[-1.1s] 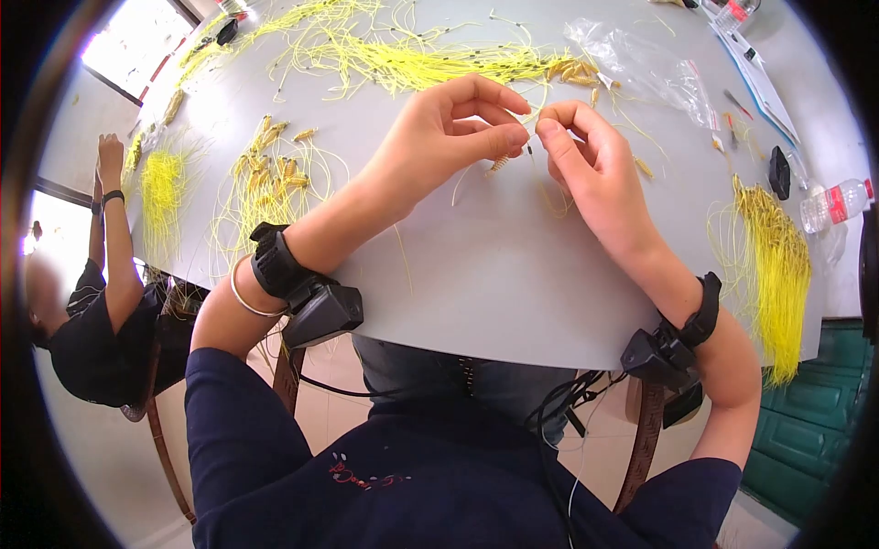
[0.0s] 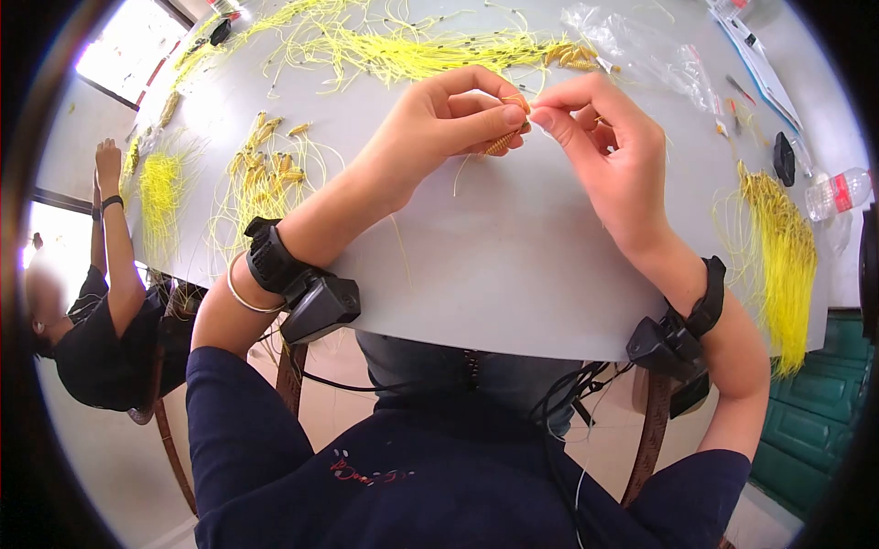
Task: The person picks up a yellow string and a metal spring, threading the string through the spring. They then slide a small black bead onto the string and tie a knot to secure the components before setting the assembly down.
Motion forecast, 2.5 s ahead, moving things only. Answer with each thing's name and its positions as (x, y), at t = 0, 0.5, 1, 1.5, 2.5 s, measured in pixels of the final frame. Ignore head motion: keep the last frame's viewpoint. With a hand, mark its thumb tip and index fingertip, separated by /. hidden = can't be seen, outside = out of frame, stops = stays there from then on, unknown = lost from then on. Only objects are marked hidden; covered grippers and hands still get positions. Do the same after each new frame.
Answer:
right hand: (540, 115)/(550, 113) (544, 107)/(545, 107) (548, 103)/(556, 109) (546, 110)/(556, 116) (539, 121)/(532, 115)

